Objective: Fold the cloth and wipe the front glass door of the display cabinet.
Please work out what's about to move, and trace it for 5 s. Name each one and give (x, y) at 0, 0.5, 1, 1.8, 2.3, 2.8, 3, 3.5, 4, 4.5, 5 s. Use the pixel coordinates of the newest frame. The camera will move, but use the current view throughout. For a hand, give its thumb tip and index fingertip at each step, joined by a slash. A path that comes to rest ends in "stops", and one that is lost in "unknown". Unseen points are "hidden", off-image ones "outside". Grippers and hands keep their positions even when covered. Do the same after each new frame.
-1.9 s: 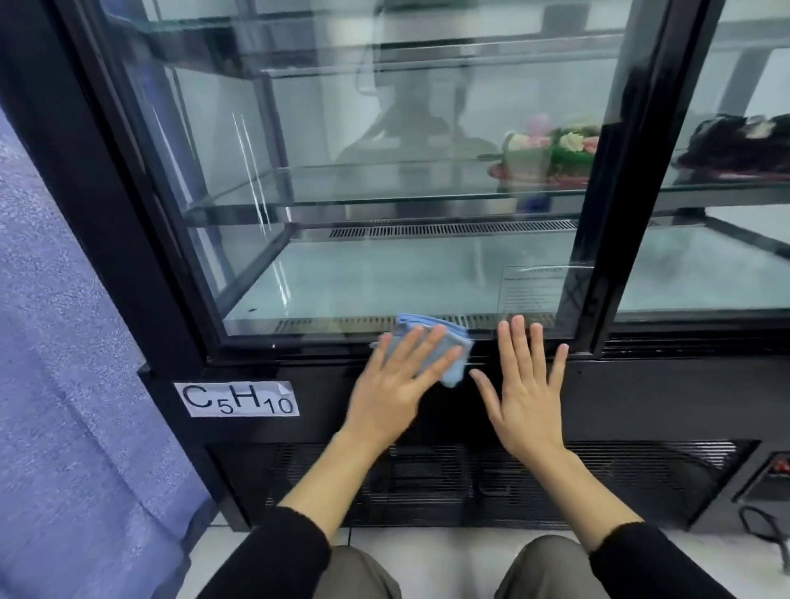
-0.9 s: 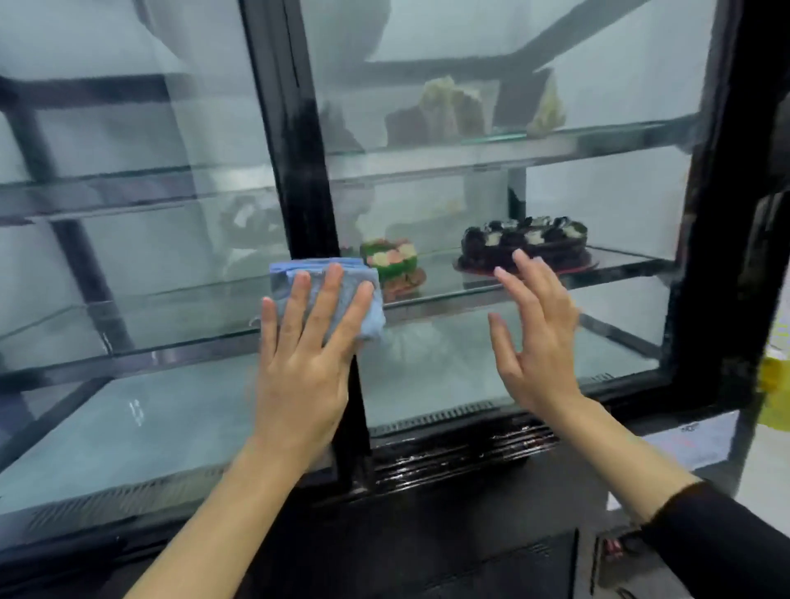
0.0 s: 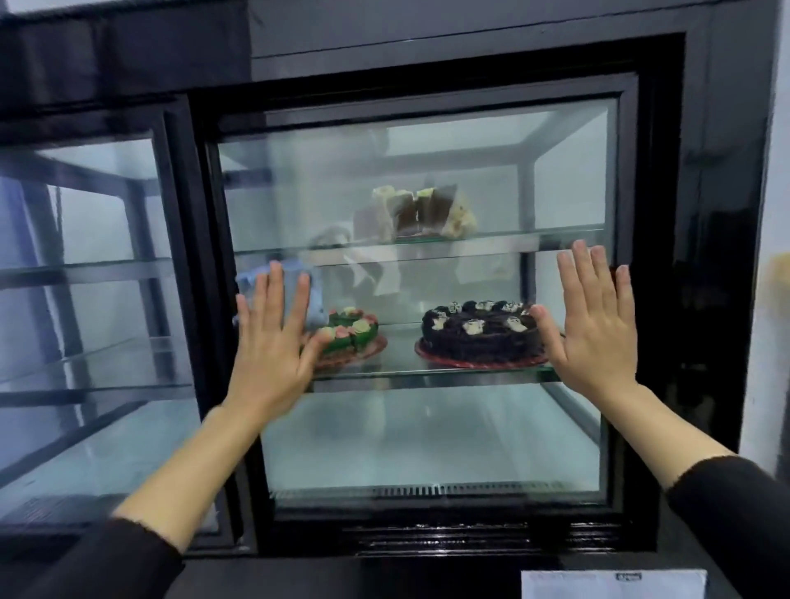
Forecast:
blue cleaning cloth: (280, 298) (320, 476) (363, 396) (435, 485) (483, 268) (522, 139) (569, 348) (553, 319) (505, 528) (369, 534) (299, 539)
left hand: (325, 328)/(297, 272) (351, 534)/(347, 461) (377, 427)/(391, 384) (404, 508)/(459, 483) (494, 304)/(513, 253) (548, 166)/(547, 108) (551, 376)/(596, 336) (550, 346)/(579, 308) (505, 561)/(517, 515) (389, 570)/(384, 523) (296, 569)/(301, 530)
right hand: (540, 302)/(574, 250) (545, 320)/(574, 271) (549, 321)/(577, 277) (552, 321)/(577, 278) (622, 297)/(636, 250) (628, 307)/(671, 245) (632, 306)/(674, 245) (652, 345)/(671, 295) (552, 564)/(541, 511) (485, 570)/(493, 516) (489, 570)/(496, 518)

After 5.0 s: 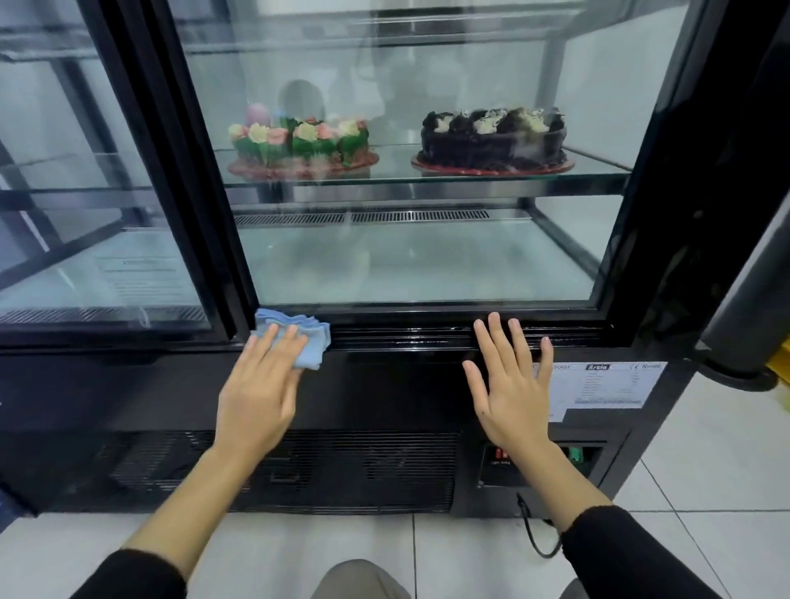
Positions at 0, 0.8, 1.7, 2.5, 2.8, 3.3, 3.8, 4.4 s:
blue cleaning cloth: (291, 338) (533, 297) (632, 176) outside outside outside outside outside
left hand: (292, 361)/(293, 332) (527, 272)/(530, 279) (624, 132)/(629, 139) outside outside outside outside outside
right hand: (472, 363)/(484, 323) (671, 242)/(677, 210) (750, 168)/outside outside outside outside outside outside

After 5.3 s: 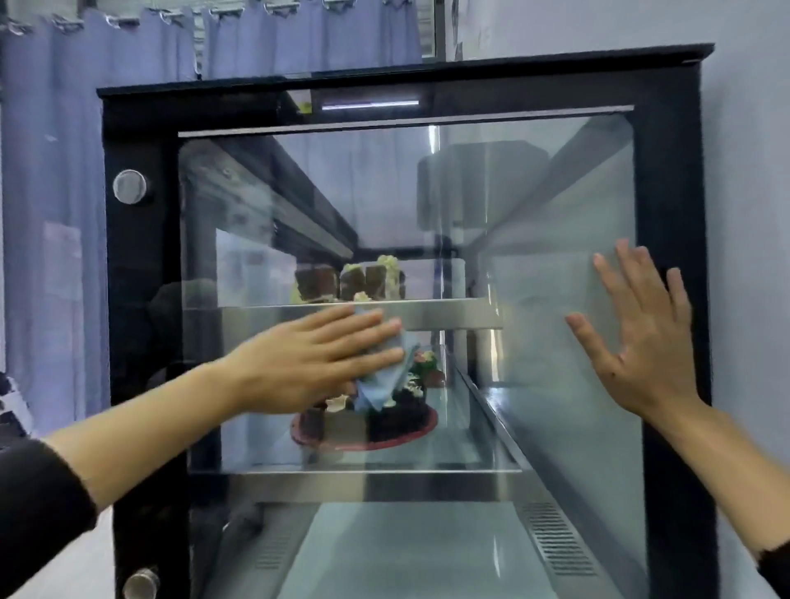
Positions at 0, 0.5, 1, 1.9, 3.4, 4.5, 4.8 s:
blue cleaning cloth: (380, 361) (464, 372) (541, 391) (482, 229) (226, 382) (367, 536) (435, 470)
left hand: (357, 380)/(397, 341) (462, 402)/(483, 347) (537, 415)/(561, 363) (485, 248)/(473, 190) (235, 412)/(212, 366) (367, 559)/(376, 510) (430, 508)/(429, 459)
right hand: (576, 312)/(604, 255) (579, 311)/(607, 256) (629, 307)/(654, 253) (604, 395)/(620, 343) (610, 469)/(631, 417) outside/(627, 549) outside/(629, 552)

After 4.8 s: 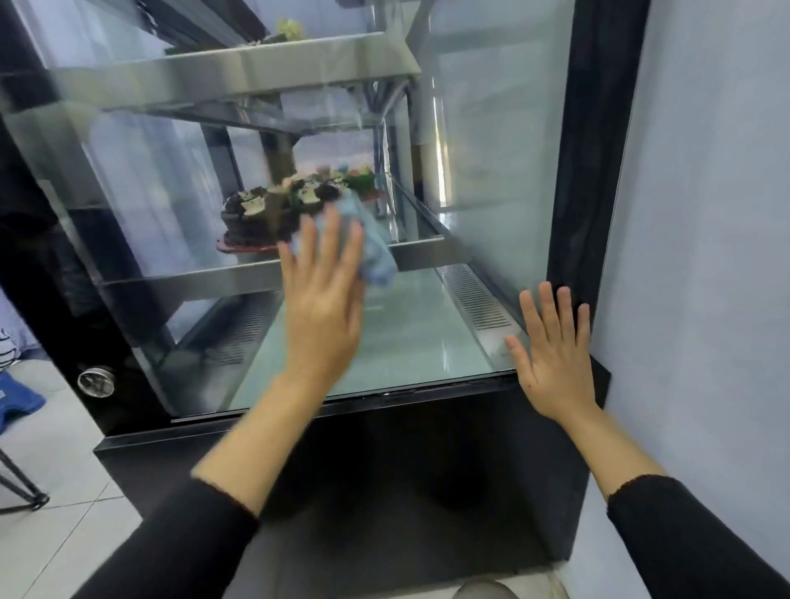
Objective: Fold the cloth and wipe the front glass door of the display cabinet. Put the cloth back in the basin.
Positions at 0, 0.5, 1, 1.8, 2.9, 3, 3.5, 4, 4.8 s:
blue cleaning cloth: (354, 240) (441, 188) (498, 362) (449, 427) (227, 446) (200, 449) (287, 436) (553, 231) hidden
left hand: (354, 275)/(346, 228) (442, 215)/(445, 158) (485, 386)/(497, 348) (426, 432)/(433, 407) (208, 417)/(214, 422) (181, 421)/(187, 424) (268, 406)/(266, 416) (512, 212)/(506, 210) unknown
right hand: (514, 335)/(531, 290) (534, 330)/(535, 294) (507, 361)/(514, 340) (469, 397)/(473, 394) (257, 403)/(257, 423) (231, 405)/(233, 417) (299, 404)/(305, 405) (573, 186)/(580, 186) unknown

